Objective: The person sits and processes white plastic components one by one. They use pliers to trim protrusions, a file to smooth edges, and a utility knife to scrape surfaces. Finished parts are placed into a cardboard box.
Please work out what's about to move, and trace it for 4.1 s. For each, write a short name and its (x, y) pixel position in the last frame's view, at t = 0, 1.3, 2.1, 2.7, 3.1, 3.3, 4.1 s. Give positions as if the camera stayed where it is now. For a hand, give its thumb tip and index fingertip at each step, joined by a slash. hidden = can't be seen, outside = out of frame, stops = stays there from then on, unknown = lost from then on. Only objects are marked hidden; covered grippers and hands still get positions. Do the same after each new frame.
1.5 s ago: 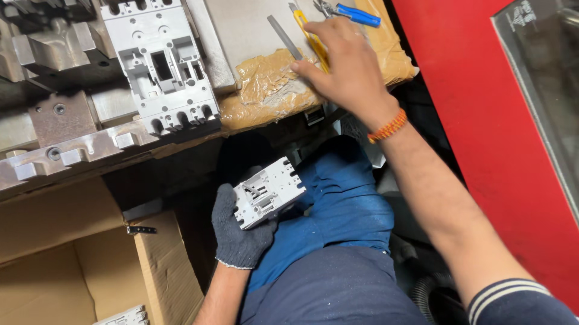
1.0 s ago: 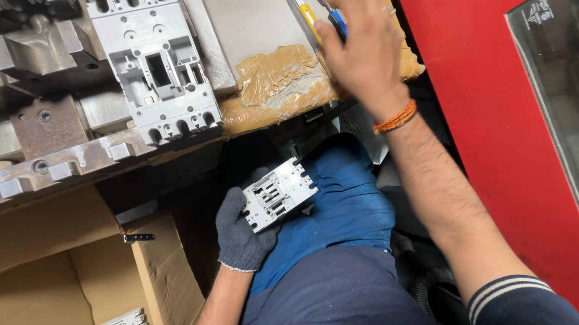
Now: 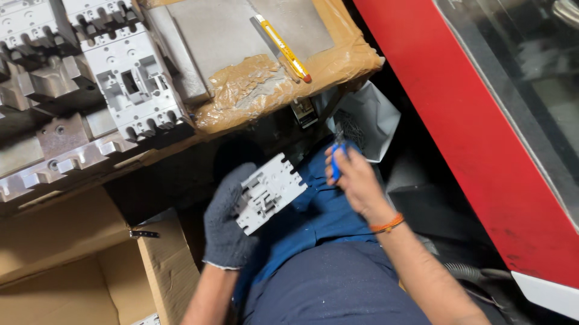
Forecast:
white plastic breaker housing: (269, 193) (266, 74) stops
blue-handled cutting pliers: (338, 155) (312, 173) (312, 169) (306, 97) (303, 92) (299, 91) (303, 180)
left hand: (235, 184)/(250, 167) (306, 31)/(278, 27) (308, 35)/(281, 29) (307, 35)/(281, 38) (307, 35)/(281, 40) (309, 36)/(283, 39) (300, 37)/(282, 1)
right hand: (337, 151)/(328, 153) (306, 171)/(299, 175) (303, 183)/(300, 165) (299, 125)/(305, 86) (298, 122)/(305, 83) (299, 125)/(305, 90) (295, 197)/(293, 180)

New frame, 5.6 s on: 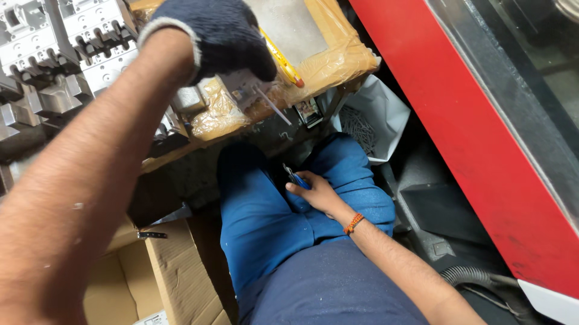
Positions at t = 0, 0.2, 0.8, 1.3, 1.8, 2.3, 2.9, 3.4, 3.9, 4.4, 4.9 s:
white plastic breaker housing: (242, 83) (251, 84) (245, 92) (248, 93) (250, 88) (250, 84) (248, 74) (261, 207) stops
blue-handled cutting pliers: (297, 179) (299, 179) (284, 126) (269, 117) (310, 131) (360, 144) (358, 155) (368, 111) (291, 27) (299, 28) (299, 28)
flat file with wooden handle: hidden hidden hidden hidden hidden hidden (262, 52) (262, 52) (262, 52) (248, 42) (305, 117)
left hand: (264, 70)/(250, 54) (270, 60)/(249, 48) (273, 58)/(253, 33) (270, 54)/(253, 38) (274, 47)/(253, 36) (275, 44)/(253, 30) (273, 79)/(251, 45) (236, 192)/(248, 185) (237, 195)/(247, 192) (238, 196)/(247, 192) (231, 195)/(241, 188)
right hand: (288, 187)/(292, 177) (289, 188)/(295, 171) (273, 137)/(276, 92) (265, 134)/(270, 88) (306, 142)/(305, 125) (364, 130)/(367, 120) (359, 145)/(360, 133) (351, 118)/(365, 87) (279, 38)/(280, 22) (274, 60)/(284, 60) (321, 121)/(317, 123)

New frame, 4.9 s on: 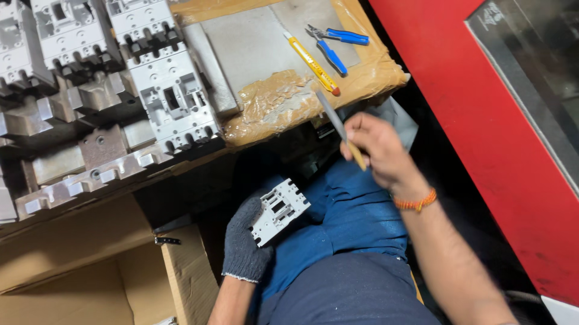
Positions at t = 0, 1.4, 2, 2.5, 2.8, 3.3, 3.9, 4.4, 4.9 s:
white plastic breaker housing: (279, 212) (287, 96) (289, 98) (296, 94) (302, 93) (301, 93) (300, 92) (302, 91) (308, 55)
flat file with wooden handle: (341, 129) (311, 179) (314, 156) (309, 120) (309, 105) (308, 105) (306, 116) (310, 192) (314, 192)
left hand: (254, 203)/(261, 195) (327, 66)/(294, 62) (329, 75)/(299, 71) (334, 66)/(302, 66) (335, 65)/(309, 69) (335, 65)/(308, 69) (333, 64)/(307, 68) (337, 68)/(313, 19) (328, 46)/outside
right hand: (350, 134)/(345, 135) (314, 187)/(318, 203) (319, 168)/(322, 187) (308, 129)/(312, 145) (304, 113)/(305, 130) (304, 116)/(307, 135) (308, 134)/(311, 151) (313, 198)/(319, 208) (313, 196)/(317, 204)

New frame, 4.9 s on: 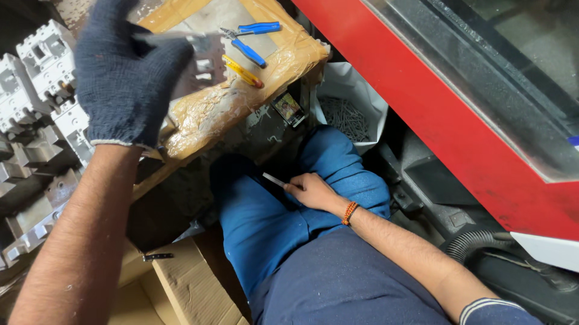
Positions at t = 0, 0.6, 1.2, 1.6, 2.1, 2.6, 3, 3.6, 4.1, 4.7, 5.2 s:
white plastic breaker housing: (188, 63) (206, 115) (201, 94) (213, 95) (206, 101) (216, 99) (209, 101) (210, 98) (216, 99) (216, 98) (236, 134)
flat file with wooden handle: (281, 183) (281, 185) (280, 182) (278, 162) (235, 121) (235, 120) (234, 120) (230, 112) (230, 112) (282, 168) (300, 159)
left hand: (198, 50)/(158, 7) (227, 81)/(207, 47) (222, 75)/(204, 71) (235, 67)/(216, 72) (231, 69)/(211, 72) (233, 71)/(223, 75) (230, 71)/(218, 75) (228, 66)/(217, 66) (232, 71)/(222, 71) (234, 72)/(222, 72) (251, 141)/(236, 120)
right hand: (285, 187)/(294, 194) (285, 188)/(294, 195) (284, 188)/(295, 195) (281, 169)/(291, 183) (238, 124)/(248, 138) (241, 122)/(252, 140) (236, 122)/(248, 141) (232, 113)/(240, 125) (235, 115)/(240, 125) (288, 172)/(301, 187) (307, 167)/(311, 183)

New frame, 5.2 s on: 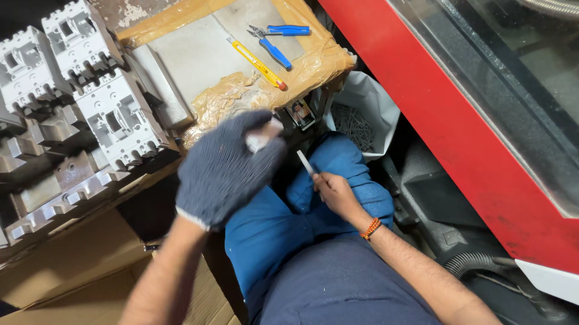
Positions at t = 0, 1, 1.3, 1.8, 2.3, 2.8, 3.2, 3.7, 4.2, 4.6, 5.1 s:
white plastic breaker housing: (261, 137) (263, 216) (260, 216) (263, 213) (262, 214) (272, 213) (295, 230) (230, 220) stops
flat file with wooden handle: (308, 167) (235, 68) (252, 88) stops
yellow utility knife: (258, 63) (258, 63) (258, 63) (222, 64) (284, 118) (314, 201) (327, 195) (303, 218) (288, 221) stops
left hand: (276, 146)/(260, 123) (234, 207)/(249, 202) (233, 207)/(247, 202) (236, 203)/(249, 200) (234, 206)/(250, 200) (240, 203)/(259, 194) (271, 250)/(286, 206) (239, 240)/(244, 198) (224, 227)/(237, 196) (229, 225)/(244, 198) (231, 226)/(246, 196)
right hand: (315, 176)/(318, 192) (239, 78)/(251, 74) (247, 64)/(261, 61) (251, 67)/(266, 64) (308, 122)/(309, 114) (319, 204)/(314, 201) (320, 197)/(320, 199) (307, 218)/(297, 213) (296, 211)/(290, 201) (293, 211)/(293, 199) (295, 214)/(295, 203)

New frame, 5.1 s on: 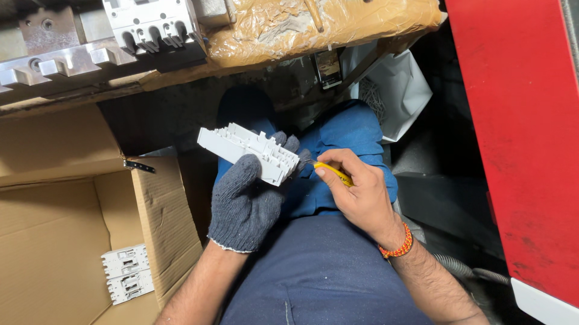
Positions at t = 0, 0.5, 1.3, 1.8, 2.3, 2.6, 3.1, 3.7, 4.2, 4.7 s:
yellow utility knife: (333, 172) (324, 166) (316, 174) (316, 169) (312, 178) (319, 172) (321, 177) (299, 190) (317, 181) (308, 186)
left hand: (248, 160)/(265, 134) (244, 155)/(265, 135) (244, 158)/(261, 131) (245, 155)/(266, 130) (240, 153)/(265, 126) (236, 149)/(262, 126) (243, 150)/(267, 127) (261, 154)/(277, 128) (270, 160)/(264, 133) (277, 160)/(256, 135)
right hand: (320, 170)/(323, 158) (313, 165)/(315, 153) (303, 174)/(304, 167) (306, 167)/(309, 158) (300, 175)/(303, 167) (310, 170)/(311, 162) (309, 175)/(308, 168) (294, 204)/(291, 201) (296, 189)/(304, 174) (300, 190)/(298, 180)

